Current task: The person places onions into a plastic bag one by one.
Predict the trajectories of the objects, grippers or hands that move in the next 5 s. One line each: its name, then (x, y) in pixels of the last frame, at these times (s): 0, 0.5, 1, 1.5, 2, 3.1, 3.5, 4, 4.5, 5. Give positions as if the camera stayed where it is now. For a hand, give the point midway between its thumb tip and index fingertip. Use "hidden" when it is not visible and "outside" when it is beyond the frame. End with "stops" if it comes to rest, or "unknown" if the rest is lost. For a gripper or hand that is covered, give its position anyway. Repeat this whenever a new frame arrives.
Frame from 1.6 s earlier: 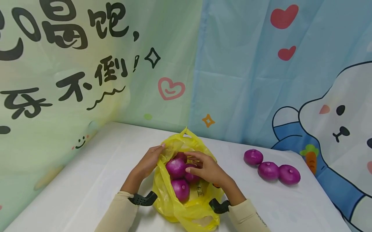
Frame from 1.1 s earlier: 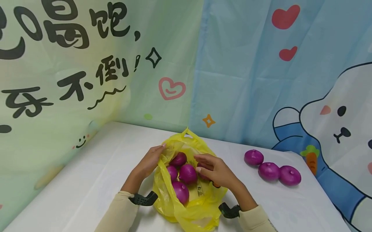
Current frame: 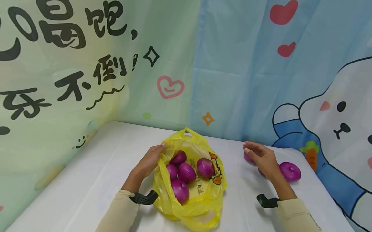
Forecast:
purple onion: (249, 158) (249, 158) (249, 158) (246, 153) (241, 152) (235, 138) (224, 134) (209, 139) (196, 146) (191, 154)
right hand: (248, 145) (262, 141) (261, 144) (251, 147) (245, 149) (242, 136) (232, 132) (218, 137) (206, 142) (200, 150)

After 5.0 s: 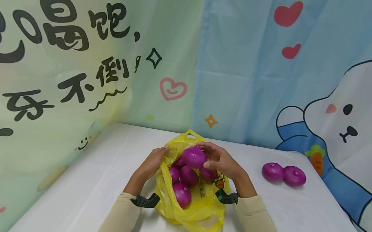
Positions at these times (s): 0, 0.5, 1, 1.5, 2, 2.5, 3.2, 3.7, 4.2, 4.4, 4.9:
purple onion: (194, 157) (189, 165) (190, 161) (188, 174) stops
purple onion: (273, 172) (273, 172) (273, 172) (273, 172) (273, 172) (273, 172) (273, 172) (273, 172) (273, 173) (269, 172) (262, 169)
right hand: (203, 153) (197, 159) (196, 157) (195, 161) (199, 156) (219, 147) (261, 149) (273, 157) (274, 159) (270, 161) (262, 163)

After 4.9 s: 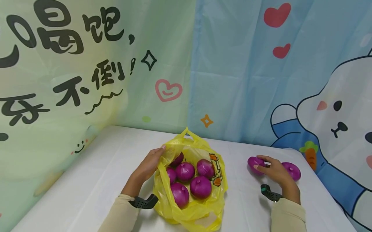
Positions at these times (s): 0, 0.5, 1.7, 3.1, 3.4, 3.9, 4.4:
purple onion: (256, 165) (245, 159) (227, 147) (188, 166) (189, 167) (186, 179) (186, 179)
right hand: (258, 160) (247, 155) (234, 143) (194, 161) (194, 163) (198, 162) (212, 154)

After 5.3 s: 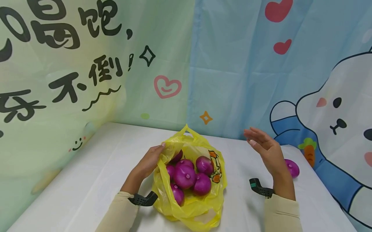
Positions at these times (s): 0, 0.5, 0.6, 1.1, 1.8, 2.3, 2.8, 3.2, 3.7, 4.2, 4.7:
purple onion: (292, 169) (292, 169) (292, 169) (292, 169) (292, 169) (287, 167) (289, 166) (284, 164) (275, 153) (268, 147) (261, 142)
right hand: (251, 134) (273, 135) (276, 136) (289, 140) (295, 148) (287, 158) (291, 161) (288, 158) (279, 148) (272, 142) (266, 137)

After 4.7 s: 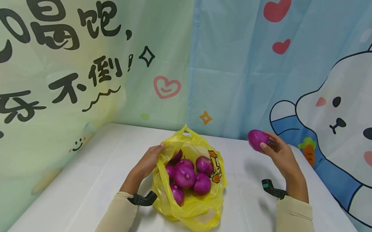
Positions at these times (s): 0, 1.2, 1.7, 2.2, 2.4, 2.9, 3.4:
purple onion: (259, 140) (206, 164) (198, 172) (188, 169) (186, 166) (186, 163) (187, 163)
right hand: (266, 137) (213, 158) (205, 166) (194, 164) (192, 163) (191, 161) (191, 159)

